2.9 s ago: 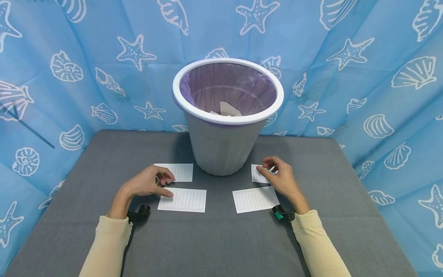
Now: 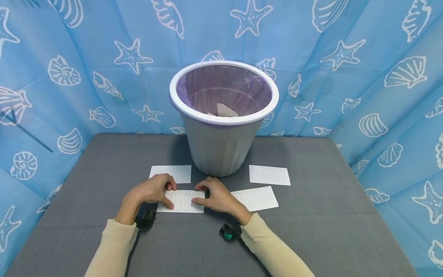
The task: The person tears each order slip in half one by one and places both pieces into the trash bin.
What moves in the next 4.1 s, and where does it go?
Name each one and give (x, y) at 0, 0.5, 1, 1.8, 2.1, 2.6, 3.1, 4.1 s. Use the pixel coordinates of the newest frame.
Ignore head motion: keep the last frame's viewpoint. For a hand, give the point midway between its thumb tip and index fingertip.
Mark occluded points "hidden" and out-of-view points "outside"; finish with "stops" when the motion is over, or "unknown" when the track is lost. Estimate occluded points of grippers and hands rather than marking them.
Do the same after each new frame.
white paper order slip: (181, 202) (182, 201) (185, 200) (191, 184) (195, 181) (200, 179) (215, 168) (223, 169)
left hand: (178, 199) (178, 200) (182, 197) (194, 178) (196, 174) (199, 172) (214, 161) (224, 163)
right hand: (199, 196) (197, 196) (202, 193) (208, 180) (210, 176) (216, 171) (233, 161) (234, 161)

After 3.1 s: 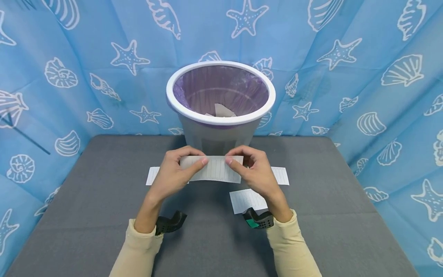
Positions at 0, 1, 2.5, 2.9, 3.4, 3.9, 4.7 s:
white paper order slip: (213, 168) (220, 170) (217, 174) (213, 173) (207, 170) (199, 166) (178, 160)
half of a white order slip: hidden hidden hidden hidden hidden (235, 163) (247, 162)
left hand: (211, 161) (222, 163) (220, 162) (218, 159) (214, 155) (205, 151) (183, 142)
right hand: (230, 160) (231, 161) (228, 164) (229, 163) (231, 162) (234, 160) (254, 151)

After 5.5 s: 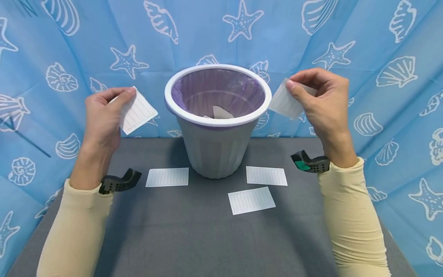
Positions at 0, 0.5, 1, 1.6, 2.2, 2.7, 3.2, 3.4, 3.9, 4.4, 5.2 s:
white paper order slip: (137, 112) (158, 74) (192, 63) (204, 69) hidden hidden hidden hidden hidden hidden hidden
half of a white order slip: (289, 100) (260, 72) (245, 68) (238, 72) hidden hidden hidden hidden hidden hidden hidden
left hand: (141, 90) (164, 53) (189, 45) (203, 54) (204, 65) (194, 78) (192, 121) (192, 136) (195, 153) (212, 166) (239, 196)
right hand: (293, 82) (260, 54) (243, 51) (237, 55) (238, 63) (247, 81) (261, 118) (264, 135) (263, 158) (263, 165) (256, 174)

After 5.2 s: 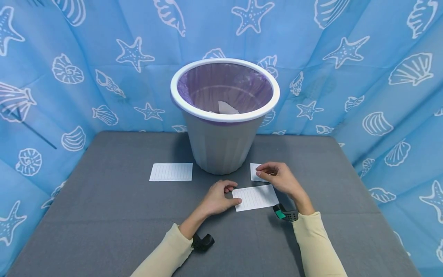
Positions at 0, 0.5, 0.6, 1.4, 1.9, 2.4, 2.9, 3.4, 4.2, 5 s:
white paper order slip: (255, 198) (255, 199) (255, 200) (247, 195) (234, 186) (229, 170) (225, 165) (222, 165) (221, 171) (219, 170)
left hand: (244, 193) (244, 198) (243, 199) (240, 191) (234, 177) (228, 163) (224, 158) (221, 160) stops
right hand: (262, 172) (258, 177) (257, 179) (252, 186) (243, 178) (238, 164) (234, 159) (231, 160) stops

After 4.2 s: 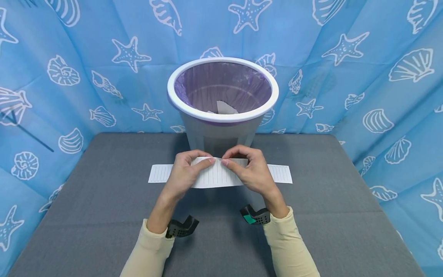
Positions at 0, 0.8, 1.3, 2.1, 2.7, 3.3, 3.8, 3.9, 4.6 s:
white paper order slip: (218, 173) (217, 172) (214, 170) (205, 164) (196, 165) (189, 162) (162, 137) (154, 126) (172, 56)
half of a white order slip: hidden hidden hidden hidden (238, 162) (251, 156) (292, 126) (302, 115) (283, 58)
left hand: (219, 160) (218, 159) (216, 157) (206, 152) (201, 150) (192, 146) (164, 118) (156, 106) (178, 34)
right hand: (227, 161) (227, 161) (227, 159) (240, 152) (246, 151) (260, 145) (301, 110) (311, 99) (287, 37)

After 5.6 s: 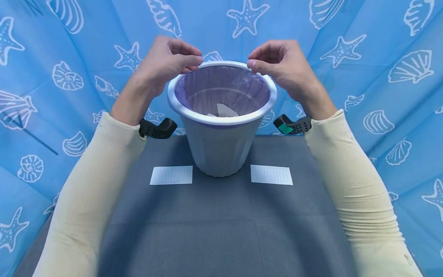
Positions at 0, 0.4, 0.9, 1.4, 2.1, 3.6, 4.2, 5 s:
white paper order slip: (172, 175) (172, 175) (172, 175) (172, 175) (172, 175) (171, 188) (182, 196) (199, 182)
left hand: (206, 59) (197, 78) (195, 125) (200, 157) (194, 160) (171, 182) (187, 192) (203, 179)
right hand: (253, 63) (263, 81) (266, 127) (249, 155) (241, 160) (199, 190) (199, 195) (215, 180)

